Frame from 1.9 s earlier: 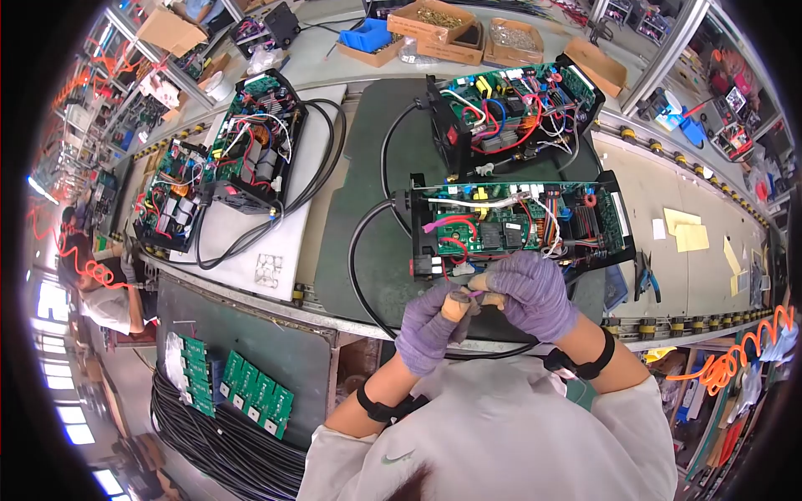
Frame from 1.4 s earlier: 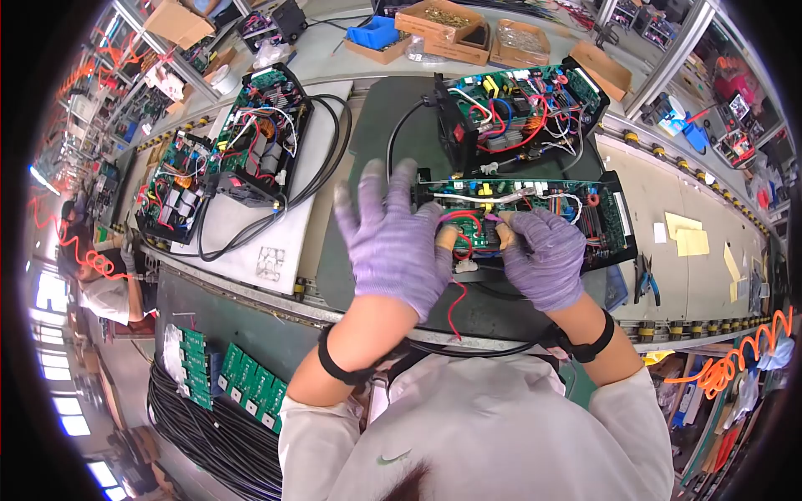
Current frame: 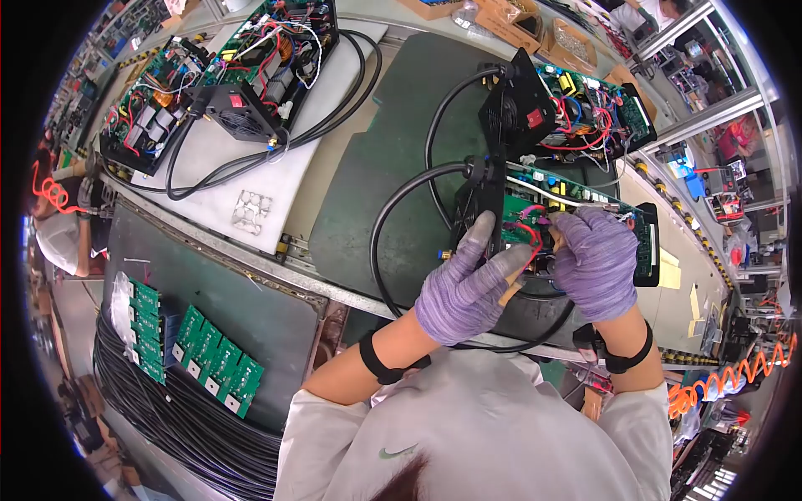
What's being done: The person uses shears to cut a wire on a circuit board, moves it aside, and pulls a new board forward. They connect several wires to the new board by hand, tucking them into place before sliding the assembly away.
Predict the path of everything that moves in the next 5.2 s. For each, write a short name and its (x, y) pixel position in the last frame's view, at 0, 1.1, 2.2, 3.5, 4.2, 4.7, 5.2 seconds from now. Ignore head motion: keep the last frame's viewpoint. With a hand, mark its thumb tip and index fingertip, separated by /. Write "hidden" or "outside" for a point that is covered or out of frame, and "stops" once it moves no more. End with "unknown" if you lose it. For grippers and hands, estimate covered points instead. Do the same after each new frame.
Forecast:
red wire with pink connector: (533, 238) (532, 237) (526, 235) (529, 281) (510, 278) (509, 262) (514, 262)
left hand: (507, 280)/(515, 264) (501, 274)/(514, 263) (506, 277)/(524, 263) (519, 298)/(518, 280) (508, 286)/(493, 276) (489, 274)/(462, 236) (487, 269)/(471, 234)
right hand: (562, 241)/(557, 218) (561, 241)/(555, 215) (537, 235)/(539, 216) (530, 293)/(527, 267) (520, 287)/(516, 267) (516, 277)/(519, 255) (519, 277)/(524, 256)

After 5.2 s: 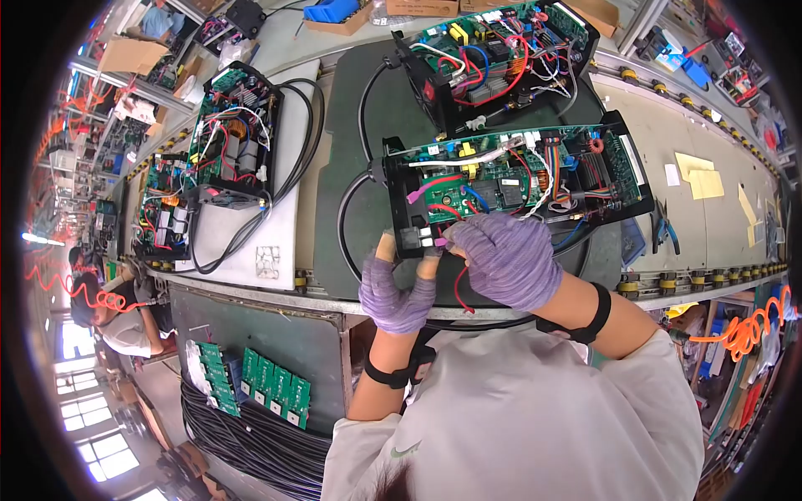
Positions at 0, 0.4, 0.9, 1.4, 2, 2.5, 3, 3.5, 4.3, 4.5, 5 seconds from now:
red wire with pink connector: (430, 184) (430, 184) (430, 184) hidden hidden hidden (442, 211) (448, 206) (457, 208) (458, 200) (445, 233)
left hand: (433, 253)/(391, 230) (434, 252)/(390, 227) (437, 252)/(396, 231) (433, 255)/(409, 234) (461, 226)/(445, 196) (443, 228)/(423, 201) (443, 230)/(422, 218) (444, 229)/(433, 221) (459, 261)/(445, 256) (457, 253)/(446, 251) (449, 241)/(429, 228)
right hand: (460, 253)/(455, 231) (460, 252)/(448, 232) (452, 255)/(441, 239) (457, 227)/(446, 200) (463, 198)/(470, 185) (461, 215)/(460, 197) (454, 208)/(446, 187) (480, 215)/(476, 182) (489, 244)/(471, 215) (475, 247)/(450, 226) (468, 234)/(456, 222)

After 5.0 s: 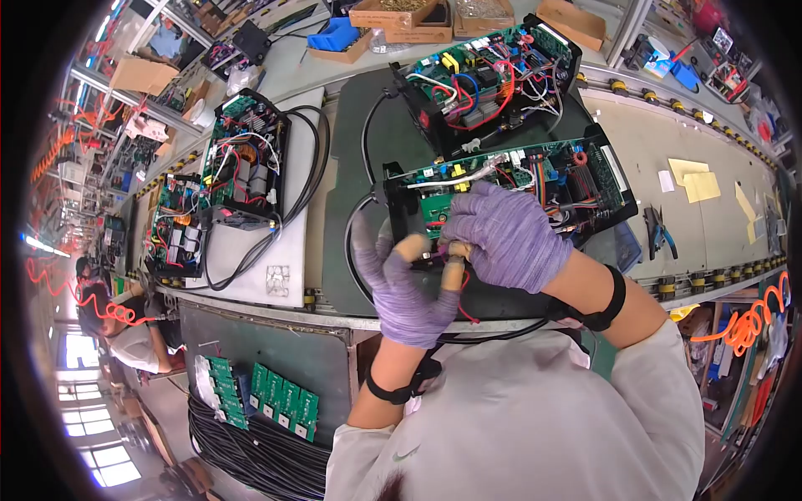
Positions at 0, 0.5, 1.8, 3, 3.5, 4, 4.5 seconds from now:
red wire with pink connector: (441, 248) hidden hidden hidden hidden hidden (436, 227)
white wire with clear terminal sleeve: (449, 183) (449, 183) (449, 183) (472, 175) (432, 216) (424, 211) (439, 214)
left hand: (444, 254)/(425, 243) (451, 265)/(374, 212) (438, 262)/(379, 218) (470, 203)/(461, 176) (444, 217)/(425, 206) (443, 239)/(422, 228) (447, 275)/(401, 261)
right hand: (462, 247)/(451, 237) (461, 264)/(461, 242) (451, 245)/(440, 235) (516, 198)/(517, 166) (452, 228)/(441, 191) (442, 236)/(428, 218) (460, 257)/(448, 243)

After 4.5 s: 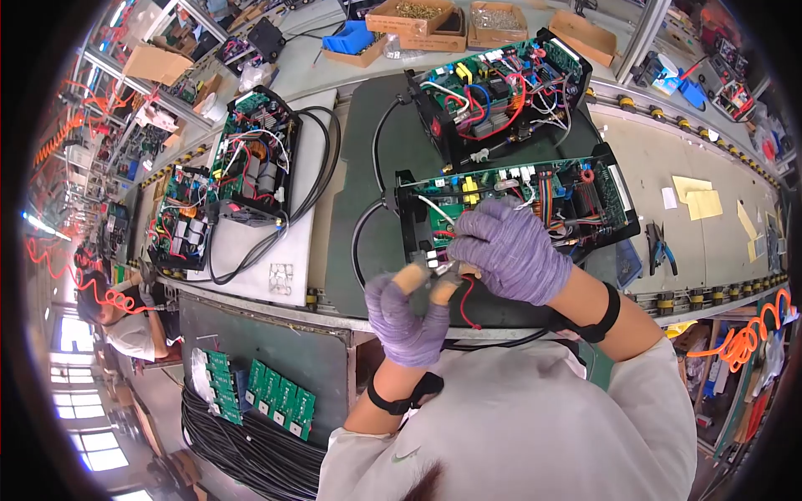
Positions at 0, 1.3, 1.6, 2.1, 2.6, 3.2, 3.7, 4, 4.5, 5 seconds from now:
white wire with clear terminal sleeve: (499, 181) (499, 181) (501, 196) (446, 260) (446, 251) (447, 258) (440, 260) (430, 263) (446, 263) (448, 263)
left hand: (452, 281)/(409, 266) (443, 273)/(406, 255) (446, 275)/(401, 256) (436, 269)/(407, 246) (445, 258)/(430, 250) (452, 271)/(416, 236) (452, 271)/(415, 237) (453, 266)/(416, 235) (448, 267)/(385, 218) (446, 270)/(388, 223)
right hand: (466, 264)/(455, 250) (457, 270)/(450, 252) (499, 221)/(503, 199) (454, 252)/(446, 242) (465, 242)/(449, 230) (470, 248)/(453, 234) (472, 254)/(464, 240) (463, 257)/(459, 247) (465, 252)/(459, 236) (461, 248)/(451, 237)

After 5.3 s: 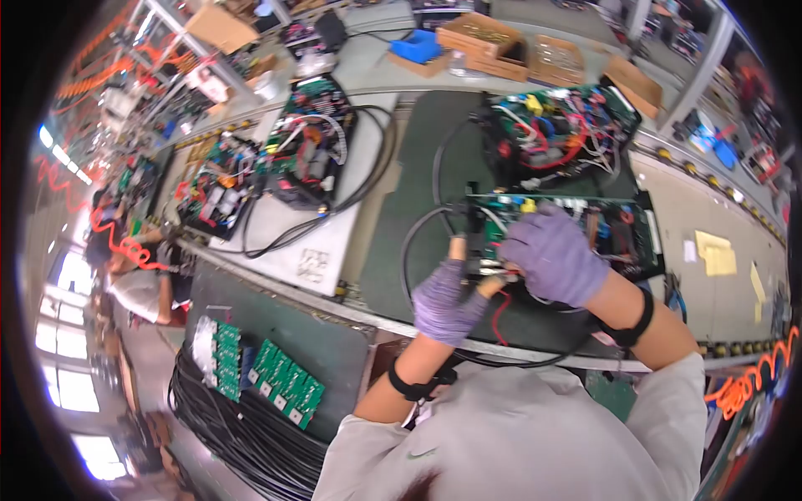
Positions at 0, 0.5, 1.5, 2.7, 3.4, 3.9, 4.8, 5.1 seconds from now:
thin red wire: (497, 316) (497, 316) (516, 301) (491, 305) (507, 292) (504, 299) (500, 311) (500, 311)
short jumper wire with white plugs: hidden hidden (670, 270) (672, 233) (609, 311) (563, 289) (569, 215) (580, 195)
left hand: (502, 281)/(461, 231) (485, 295)/(451, 268) (535, 325)/(536, 319) (501, 324)/(477, 322) (593, 354)/(591, 305) (554, 294)/(540, 274) (513, 233)/(508, 193) (515, 234)/(509, 196)
right hand: (516, 265)/(507, 253) (599, 289)/(602, 273) (543, 359)/(545, 345) (680, 236)/(684, 233) (591, 340)/(589, 318) (564, 314)/(566, 295) (571, 222)/(578, 223) (570, 215)/(587, 184)

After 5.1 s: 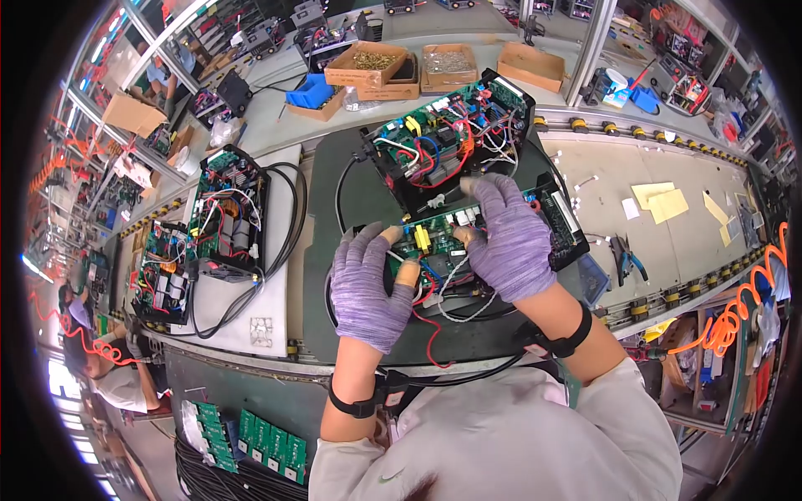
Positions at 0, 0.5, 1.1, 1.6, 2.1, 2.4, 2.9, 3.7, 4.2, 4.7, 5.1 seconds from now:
thin gray cable with white plug: (469, 317) (469, 317) (484, 301) (470, 266) (477, 279) (493, 281) (514, 311) (523, 309) (524, 304) (514, 293) (514, 291)
left hand: (409, 265)/(393, 232) (411, 267)/(393, 234) (459, 302)/(433, 288) (475, 290)/(459, 277) (484, 313)/(461, 287) (498, 317)/(487, 298) (506, 295)/(501, 278) (498, 311)/(494, 263) stops
right hand: (463, 229)/(471, 193) (465, 223)/(461, 203) (514, 259)/(517, 244) (486, 258)/(482, 247) (473, 259)/(477, 242) (481, 257)/(488, 242) (484, 242)/(498, 237) (489, 246)/(500, 245) (484, 243)/(501, 248) (482, 240)/(497, 254) (484, 238)/(494, 248)

